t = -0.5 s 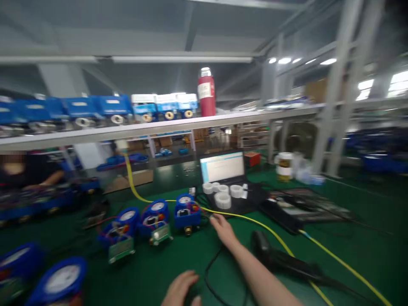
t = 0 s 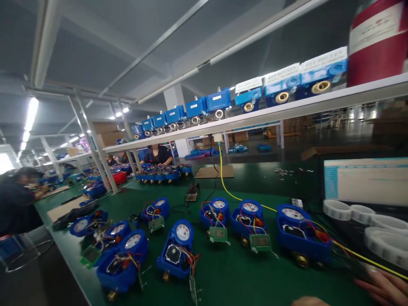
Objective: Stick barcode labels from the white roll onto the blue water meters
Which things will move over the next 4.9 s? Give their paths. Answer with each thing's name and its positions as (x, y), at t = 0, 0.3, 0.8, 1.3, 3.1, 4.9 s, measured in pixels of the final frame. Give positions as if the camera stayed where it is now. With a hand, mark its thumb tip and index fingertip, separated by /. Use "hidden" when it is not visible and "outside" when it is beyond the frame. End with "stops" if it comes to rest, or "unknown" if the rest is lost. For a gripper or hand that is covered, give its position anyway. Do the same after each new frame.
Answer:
green wired circuit board: (359, 255) (358, 257) (357, 259) (363, 260) (352, 258) (345, 253)

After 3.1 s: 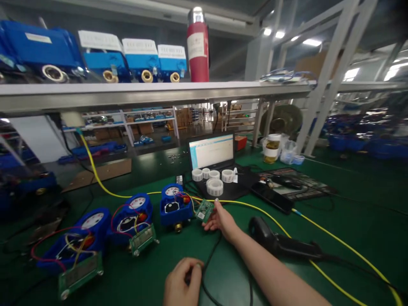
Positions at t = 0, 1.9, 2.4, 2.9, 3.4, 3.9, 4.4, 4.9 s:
white barcode label roll: (228, 176) (228, 176) (228, 174) (221, 179) (156, 293) (161, 280) (158, 283) (159, 286)
right hand: (215, 200)/(204, 215) (209, 202)/(203, 207) (233, 177)/(229, 169) (224, 182)/(222, 182) outside/(165, 305) (178, 288)/(176, 291) (178, 284)/(176, 285) (175, 291)/(175, 292)

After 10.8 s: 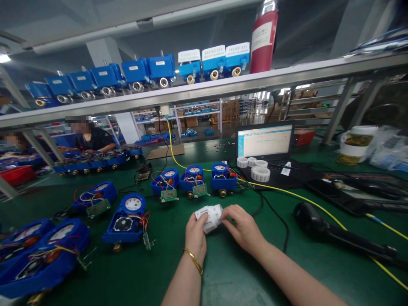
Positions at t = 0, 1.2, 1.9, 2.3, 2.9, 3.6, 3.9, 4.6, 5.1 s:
white barcode label roll: (209, 218) (207, 212) (208, 212) (207, 211) (207, 211) (207, 212) (206, 212) (196, 212) (197, 212)
green wired circuit board: (200, 190) (200, 190) (200, 190) (200, 190) (200, 190) (200, 190) (200, 190) (199, 189) (206, 176)
left hand: (209, 214)/(206, 209) (203, 211)/(200, 206) (204, 210)/(201, 206) (203, 210)/(201, 205) (203, 210)/(201, 206) (203, 211)/(200, 206) (201, 211)/(199, 207) (192, 211)/(189, 208) (194, 210)/(190, 208)
right hand: (225, 217)/(222, 221) (228, 181)/(228, 182) (229, 180)/(228, 181) (229, 179)/(229, 180) (225, 180)/(228, 181) (227, 179)/(228, 178) (234, 181)/(233, 176) (206, 195)/(204, 180) (211, 179)/(211, 181)

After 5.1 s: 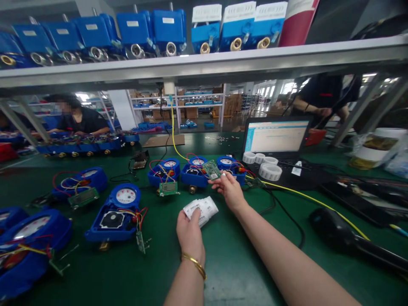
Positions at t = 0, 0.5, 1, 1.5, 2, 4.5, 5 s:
white barcode label roll: (201, 210) (202, 210) (205, 209) (211, 208) (209, 209) hidden hidden
white barcode label roll: (270, 161) (270, 161) (270, 161) (270, 161) (270, 161) (285, 166) hidden
green wired circuit board: (212, 170) (214, 179) (203, 185) stops
left hand: (197, 208)/(193, 205) (198, 208)/(193, 205) (205, 207)/(201, 202) (212, 208)/(204, 205) (205, 209)/(192, 207) unknown
right hand: (220, 174)/(219, 175) (218, 180)/(218, 178) (231, 199)/(229, 195) (262, 193)/(257, 191) (278, 185)/(271, 181) (280, 164)/(283, 164) (251, 156)/(253, 154)

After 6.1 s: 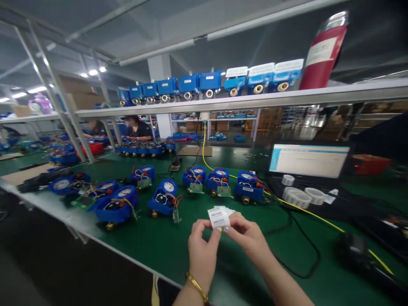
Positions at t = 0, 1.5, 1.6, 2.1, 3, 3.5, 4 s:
white barcode label roll: (219, 218) (208, 230) (206, 232) (206, 231) (207, 238) stops
left hand: (217, 228)/(217, 229) (206, 241)/(204, 239) (205, 240)/(203, 240) (202, 240)/(203, 238) (207, 241)/(208, 233) (207, 241)/(204, 233) (210, 240)/(205, 230)
right hand: (225, 227)/(224, 230) (213, 238)/(213, 242) (212, 239)/(212, 243) (214, 237)/(213, 243) (216, 237)/(212, 229) (217, 235)/(214, 234) (221, 233)/(218, 235)

